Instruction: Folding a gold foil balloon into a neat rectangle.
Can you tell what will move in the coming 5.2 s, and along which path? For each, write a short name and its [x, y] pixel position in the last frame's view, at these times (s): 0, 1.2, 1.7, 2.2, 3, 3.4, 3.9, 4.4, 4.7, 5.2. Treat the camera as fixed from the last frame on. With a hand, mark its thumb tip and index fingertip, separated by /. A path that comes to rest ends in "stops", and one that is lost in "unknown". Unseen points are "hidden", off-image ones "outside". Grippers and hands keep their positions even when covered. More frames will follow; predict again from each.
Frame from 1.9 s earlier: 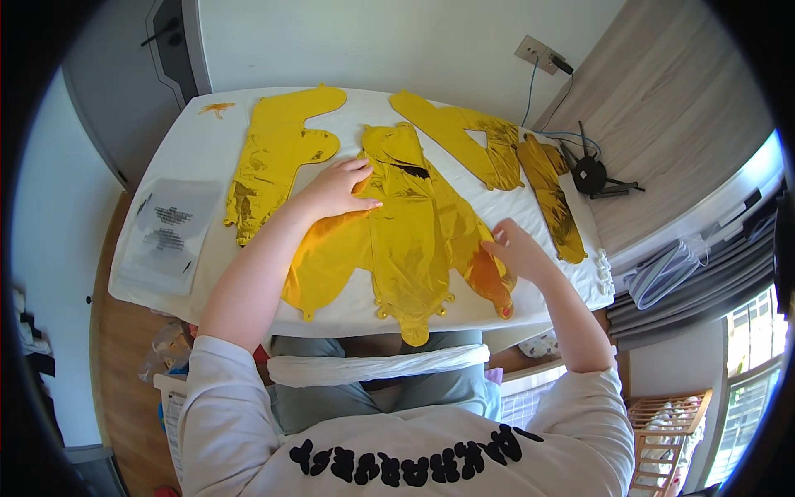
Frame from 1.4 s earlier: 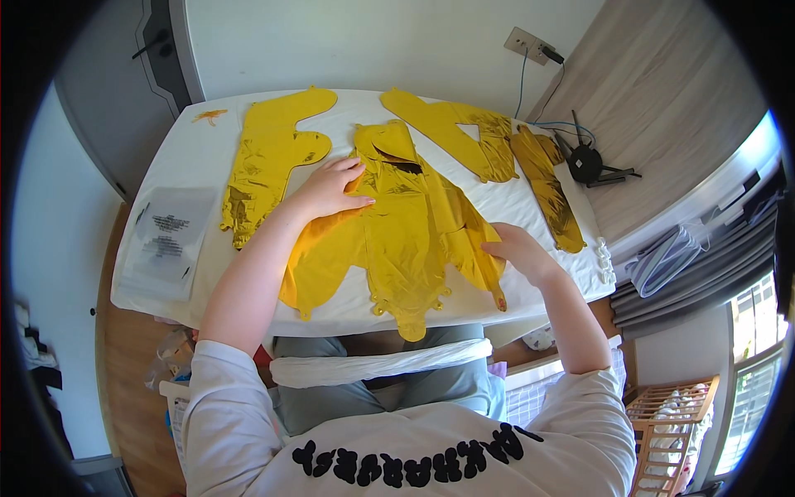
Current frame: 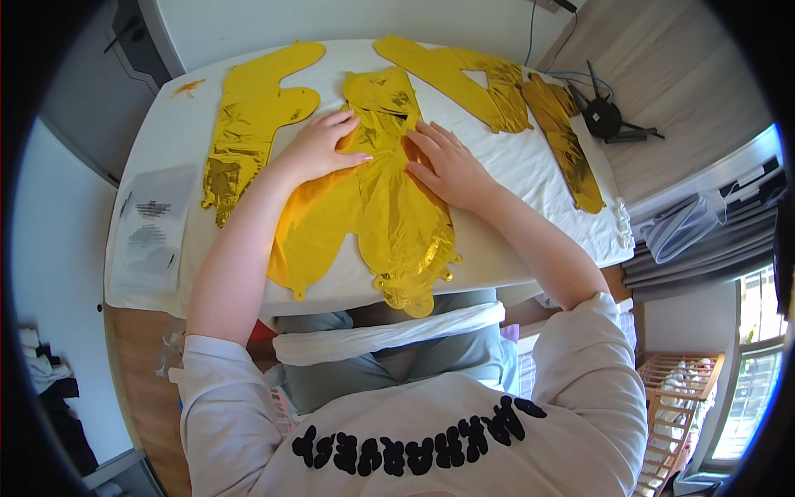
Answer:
large gold foil letter balloon: [385, 193] [380, 192] [380, 193] [380, 194] [379, 194] [379, 193] [375, 192] stops
right hand: [411, 166]/[414, 131] [395, 170]/[411, 129] [395, 172]/[411, 130] [395, 175]/[411, 130] [394, 169]/[405, 132] [392, 170]/[406, 128] [391, 174]/[405, 130] [385, 174]/[401, 130] stops

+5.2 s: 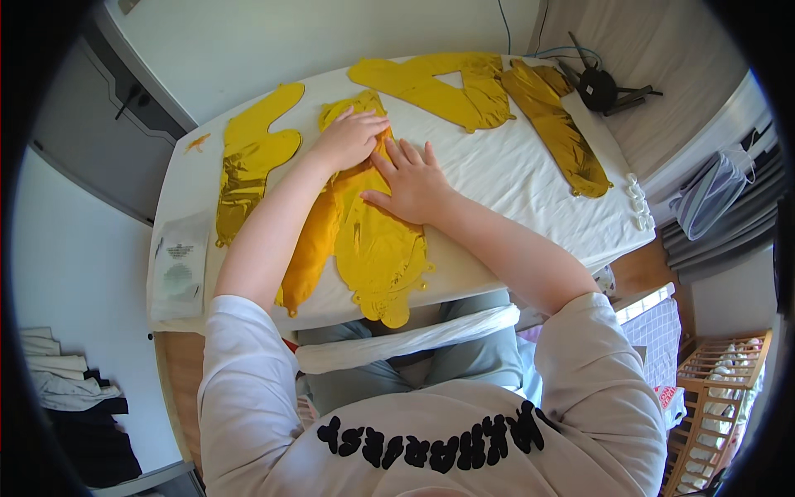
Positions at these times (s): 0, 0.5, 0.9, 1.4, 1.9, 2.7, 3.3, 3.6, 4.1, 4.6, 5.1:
left hand: [370, 135]/[386, 122] [390, 136]/[389, 121] [393, 140]/[388, 123] [391, 143]/[386, 125] [341, 179]/[339, 161] [355, 291]/[340, 275] [375, 282]/[372, 254] [368, 254]/[373, 236] [369, 270]/[362, 237] [369, 287]/[359, 214] [371, 290]/[359, 220]

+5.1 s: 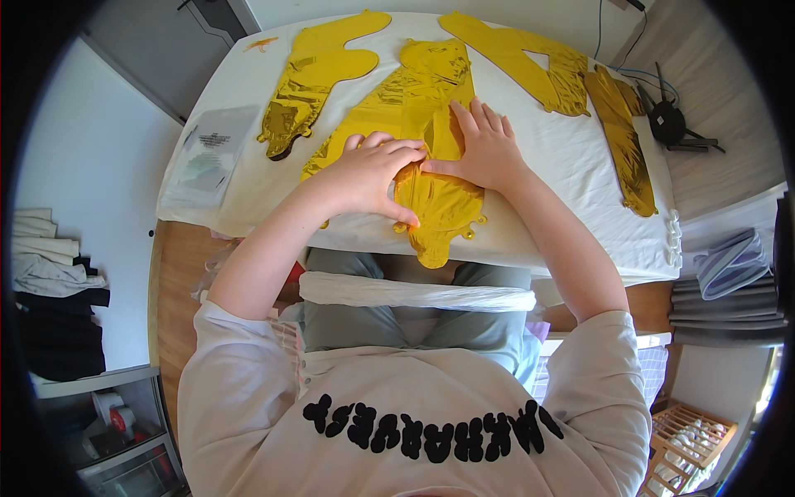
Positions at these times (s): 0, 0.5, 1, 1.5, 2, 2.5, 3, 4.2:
large gold foil letter balloon: [430, 152] [431, 150] [435, 150] [423, 151] [413, 149] [422, 146] [430, 142] [442, 149]

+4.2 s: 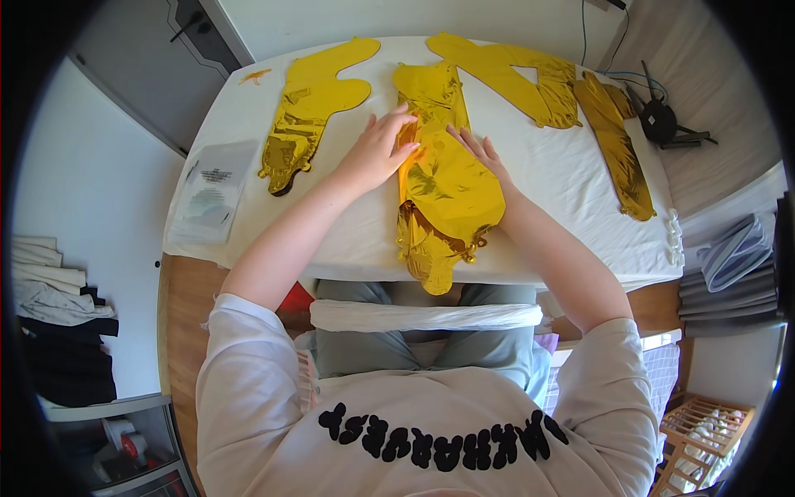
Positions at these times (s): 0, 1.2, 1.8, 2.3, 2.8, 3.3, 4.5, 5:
large gold foil letter balloon: [440, 174] [441, 176] [443, 178] [436, 172] [438, 173] [439, 170] [430, 165] [429, 162]
left hand: [414, 144]/[413, 118] [427, 172]/[418, 142] [428, 182]/[419, 138] [418, 176]/[421, 140] [421, 177]/[422, 141] [419, 170]/[422, 140] [398, 79]/[384, 64] [396, 78]/[396, 70]

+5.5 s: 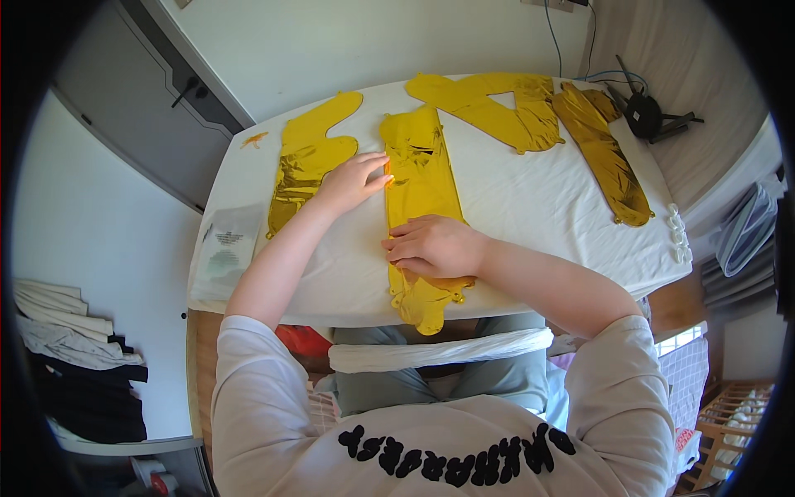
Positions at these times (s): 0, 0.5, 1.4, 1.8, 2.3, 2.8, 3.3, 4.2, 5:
large gold foil letter balloon: [424, 207] [425, 207] [425, 209] [426, 208] [425, 210] [428, 213] [427, 215] [434, 218] [436, 223]
left hand: [387, 178]/[385, 158] [389, 179]/[385, 151] [389, 180]/[385, 149] [386, 178]/[386, 149] [387, 181]/[386, 145] [391, 214]/[393, 137] [415, 211]/[421, 168] [430, 261]/[435, 184] [434, 251]/[438, 186]
right hand: [402, 267]/[397, 259] [404, 266]/[397, 259] [407, 268]/[396, 259] [406, 268]/[397, 259] [406, 269]/[396, 261] [410, 274]/[392, 262] [411, 273]/[392, 260] [465, 211]/[454, 187] [461, 208]/[451, 180]

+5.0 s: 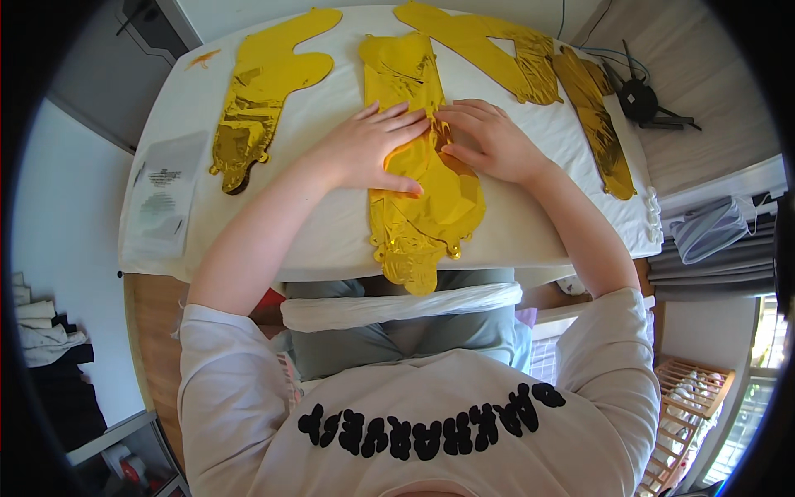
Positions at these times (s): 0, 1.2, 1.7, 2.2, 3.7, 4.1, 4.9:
large gold foil letter balloon: [419, 162] [414, 159] [414, 158] [415, 159] [415, 160] [417, 160] [431, 203]
left hand: [413, 192]/[424, 119] [419, 192]/[427, 119] [420, 189]/[427, 118] [418, 187]/[428, 118] [418, 190]/[426, 119] [422, 190]/[424, 118] [425, 238]/[445, 161]
right hand: [451, 148]/[443, 116] [444, 211]/[427, 191] [439, 226]/[424, 175] [455, 206]/[447, 194] [448, 248]/[438, 151] [468, 191]/[463, 179] [490, 270]/[475, 242]

